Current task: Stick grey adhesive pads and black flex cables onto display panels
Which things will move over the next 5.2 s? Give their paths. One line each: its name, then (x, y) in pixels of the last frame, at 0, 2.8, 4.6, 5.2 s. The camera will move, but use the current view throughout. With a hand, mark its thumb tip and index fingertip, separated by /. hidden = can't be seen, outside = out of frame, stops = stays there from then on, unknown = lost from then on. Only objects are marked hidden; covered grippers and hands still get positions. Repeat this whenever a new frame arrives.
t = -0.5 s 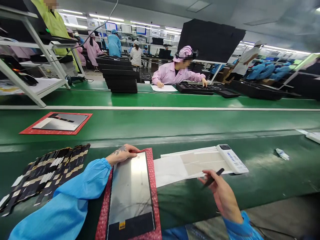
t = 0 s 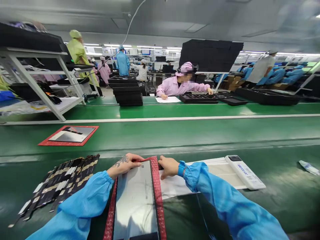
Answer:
display panel on red bubble wrap: (135, 203) (140, 195) stops
black tweezers: (161, 167) (204, 172) (189, 167) (176, 184)
grey adhesive pad: hidden (169, 176) (167, 173) (154, 197)
white backing sheet with grey pads: (173, 183) (200, 178) stops
left hand: (142, 165)/(145, 162) (195, 211)/(188, 187) (174, 228)/(176, 224) (140, 204)/(138, 212)
right hand: (163, 176)/(159, 169) (196, 171)/(195, 170) (180, 167)/(186, 167) (167, 185)/(173, 185)

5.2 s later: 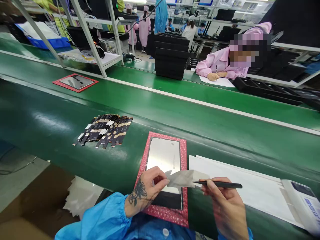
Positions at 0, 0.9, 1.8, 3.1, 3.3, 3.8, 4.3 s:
black tweezers: (218, 184) (203, 211) stops
grey adhesive pad: (181, 179) (166, 198) stops
left hand: (169, 180)/(164, 184) (159, 193)/(152, 198) (159, 195)/(152, 201) (157, 194)/(151, 200) stops
right hand: (209, 180)/(210, 181) (192, 205)/(194, 207) stops

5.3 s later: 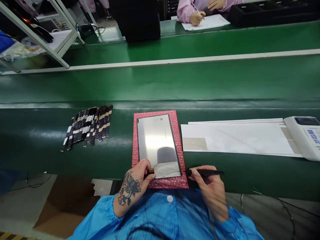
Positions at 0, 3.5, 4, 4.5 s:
black tweezers: (205, 173) hidden (163, 148) (160, 148)
black flex cable: hidden (139, 136) (162, 137) (156, 136)
left hand: (151, 173)/(147, 172) (135, 154)/(134, 163) (148, 155)/(152, 156) (146, 165)/(151, 160)

